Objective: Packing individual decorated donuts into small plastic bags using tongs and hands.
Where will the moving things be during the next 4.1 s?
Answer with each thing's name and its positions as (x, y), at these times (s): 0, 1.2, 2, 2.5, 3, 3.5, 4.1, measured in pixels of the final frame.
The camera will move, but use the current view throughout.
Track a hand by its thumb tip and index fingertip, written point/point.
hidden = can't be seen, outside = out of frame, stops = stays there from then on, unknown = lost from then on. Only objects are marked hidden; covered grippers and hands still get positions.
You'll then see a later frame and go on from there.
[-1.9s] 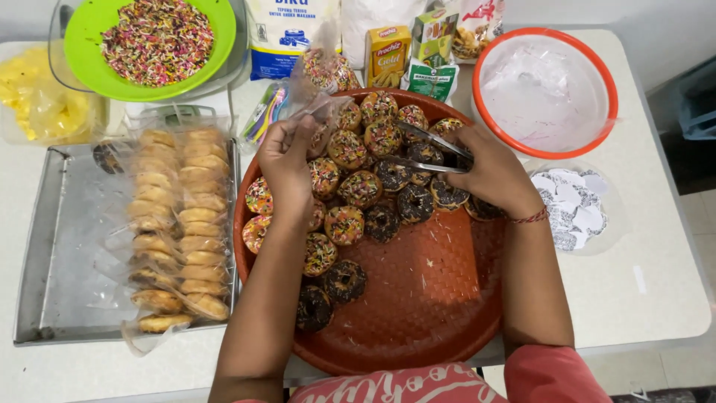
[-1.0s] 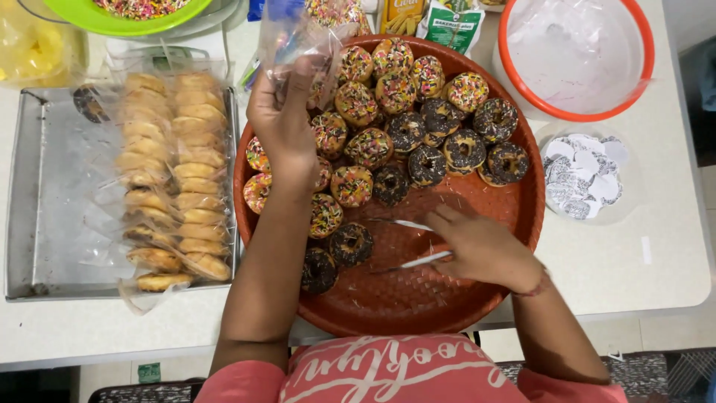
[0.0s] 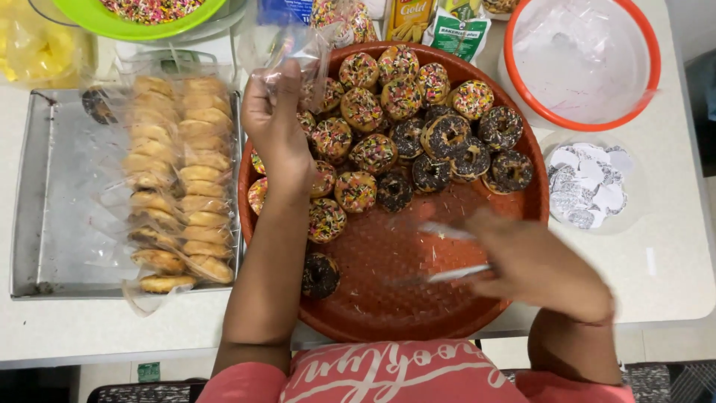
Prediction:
metal tongs: (447, 252) (377, 151) (413, 122) (416, 116) (407, 125) (418, 112) (401, 157)
small clear plastic bag: (286, 56) (280, 52) (337, 52) (340, 61) (348, 65) (407, 102) (387, 151)
chocolate sprinkle donut: (319, 274) (336, 127) (347, 135) (347, 135) (347, 135) hidden hidden
left hand: (289, 67)/(289, 78) (277, 65)/(279, 85) (336, 71)/(329, 81) (343, 83)/(344, 84) (366, 89)/(365, 94) (419, 130)/(414, 139) (369, 107)/(364, 67)
right hand: (477, 285)/(466, 237) (394, 180)/(397, 136) (425, 150)/(428, 130) (426, 147)/(431, 123) (422, 153)/(425, 128) (431, 145)/(447, 109) (426, 168)/(403, 152)

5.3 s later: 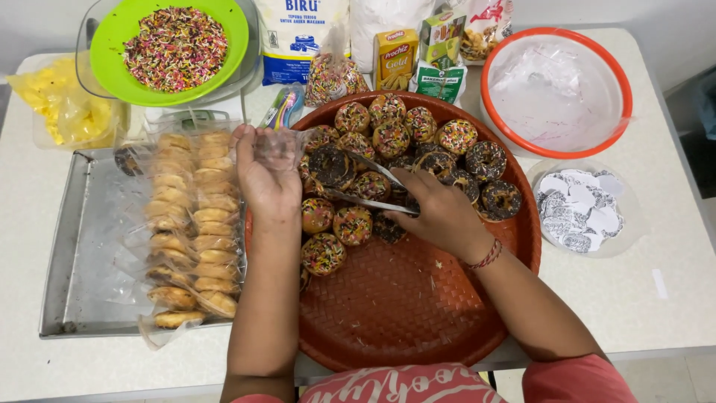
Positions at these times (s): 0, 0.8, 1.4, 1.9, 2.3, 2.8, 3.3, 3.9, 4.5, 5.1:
metal tongs: (375, 186) (382, 180) (380, 175) (383, 173) (395, 168) (396, 167) (400, 170) (380, 169) (385, 174) (384, 183)
small clear plastic bag: (282, 151) (284, 151) (304, 152) (325, 147) (328, 130) (322, 130) (336, 131) (163, 157) (111, 188) (132, 169)
chocolate sprinkle donut: (331, 167) (331, 159) (326, 153) (328, 148) (341, 138) (328, 132) (327, 125) (155, 160) (105, 189) (131, 171)
left hand: (249, 131)/(243, 130) (255, 130)/(251, 131) (271, 129)/(267, 126) (293, 122)/(282, 102) (320, 127)/(310, 112) (319, 124)/(299, 104) (339, 131)/(317, 110) (188, 176)/(119, 155) (99, 193)/(97, 169) (131, 170)/(110, 140)
right hand: (389, 211)/(388, 169) (394, 206)/(397, 164) (391, 203)/(398, 158) (394, 201)/(401, 156) (397, 194)/(410, 149) (398, 194)/(407, 154) (398, 189)/(408, 152) (395, 194)/(404, 155) (395, 198)/(402, 158) (394, 214)/(395, 166)

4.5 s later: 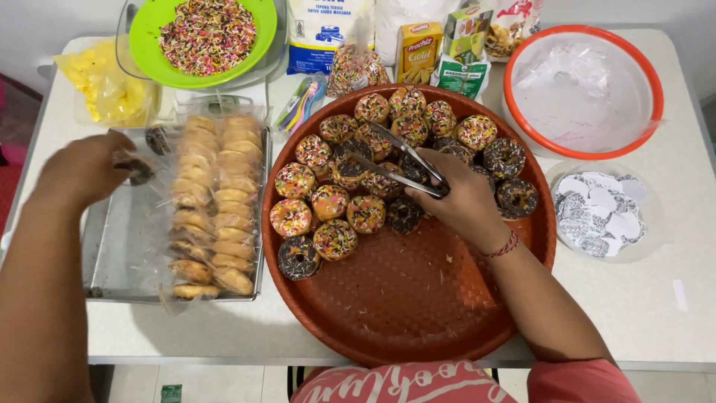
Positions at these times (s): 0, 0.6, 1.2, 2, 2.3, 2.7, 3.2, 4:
metal tongs: (401, 162) (400, 172) (408, 181) (432, 191) stops
small clear plastic bag: (140, 168) (159, 151) (167, 147) stops
small clear plastic bag: hidden hidden hidden hidden (573, 75) (411, 147) (396, 164) (409, 159)
chocolate sprinkle donut: (134, 168) (158, 153) (166, 148) stops
left hand: (128, 172)/(128, 149) (158, 152)/(141, 123) (154, 106)/(110, 64) (402, 182)/(386, 142) (393, 171)/(375, 134) (437, 161)/(395, 110) (391, 142)/(385, 126) (397, 147)/(396, 143)
right hand: (410, 191)/(419, 152) (408, 207)/(412, 159) (401, 221)/(420, 158) (552, 116)/(554, 108) (589, 72)/(579, 74) (410, 149)/(404, 122) (410, 160)/(409, 157) (422, 148)/(420, 156)

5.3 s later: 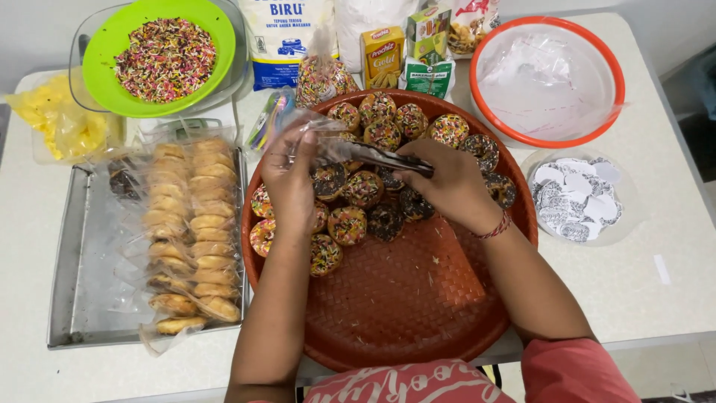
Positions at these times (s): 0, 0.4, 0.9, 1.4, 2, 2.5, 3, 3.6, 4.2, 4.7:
metal tongs: (378, 156) (389, 158) (380, 144) (351, 165) (348, 172) (347, 178) (367, 172) (365, 171) stops
small clear plastic bag: (313, 137) (336, 135) (369, 139) (344, 161) (333, 164) (335, 172) (267, 158) (269, 157) (294, 160) (304, 156)
chocolate sprinkle donut: (328, 179) (328, 179) (328, 179) (328, 179) (328, 179) (328, 179) (328, 179) (320, 162) (315, 161) (310, 158)
left hand: (308, 131)/(310, 127) (338, 143)/(338, 139) (393, 182)/(379, 154) (361, 153)/(300, 119) (324, 139)/(305, 121) (326, 141)/(318, 139) (231, 139)/(237, 143) (233, 138)/(242, 140) (252, 137)/(257, 135) (266, 133)/(265, 125)
right hand: (398, 173)/(397, 151) (396, 173)/(394, 154) (393, 164)/(404, 140) (368, 181)/(349, 157) (363, 192)/(371, 163) (360, 195)/(363, 167) (384, 195)/(389, 153) (383, 193)/(388, 156) (380, 196)/(381, 159) (378, 194)/(379, 153)

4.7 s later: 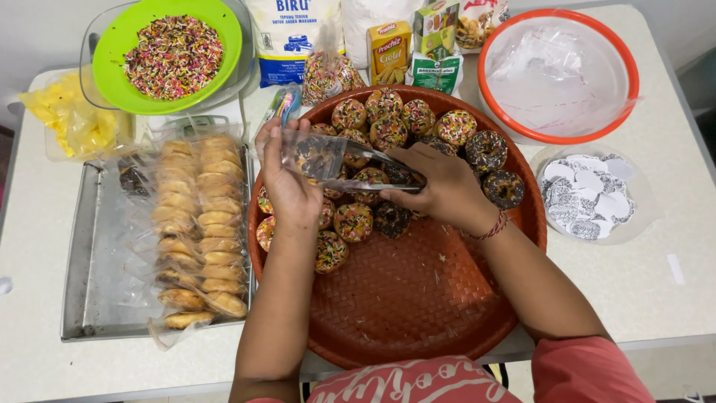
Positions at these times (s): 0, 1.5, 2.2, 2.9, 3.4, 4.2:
metal tongs: (369, 170) (382, 154) stops
small clear plastic bag: (311, 154) (312, 125) (328, 135) (333, 141) (92, 163) (142, 190)
chocolate sprinkle donut: (317, 157) (324, 126) (323, 131) (321, 134) (86, 162) (140, 190)
left hand: (273, 132)/(272, 123) (326, 129)/(309, 116) (318, 132)/(305, 118) (328, 138)/(315, 129) (98, 177)/(38, 168) (123, 197)/(132, 175)
right hand: (385, 193)/(386, 152) (390, 175)/(402, 138) (389, 175)/(400, 141) (386, 176)/(398, 142) (387, 182)/(400, 139) (386, 185)/(400, 141)

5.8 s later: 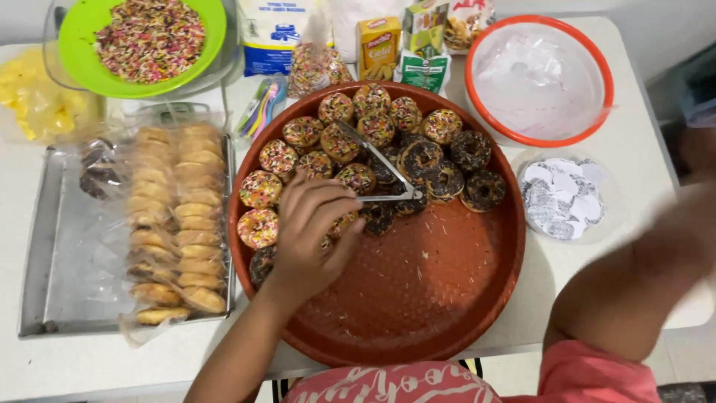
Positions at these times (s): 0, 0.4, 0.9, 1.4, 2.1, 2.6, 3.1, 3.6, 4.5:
metal tongs: (386, 177) (386, 177) (386, 177) (386, 177) (367, 173) (365, 170) (363, 168) (353, 168) (352, 161)
small clear plastic bag: hidden hidden (521, 73) (357, 148) (321, 155) (297, 148) (281, 145) (300, 139) (326, 146)
left hand: (362, 218)/(362, 203) (373, 205)/(379, 200) (367, 200)/(370, 192) (350, 148)/(363, 142) (312, 138)/(324, 143) (287, 140)/(313, 142) (263, 135)/(274, 127) (293, 138)/(296, 132) (318, 136)/(270, 113)

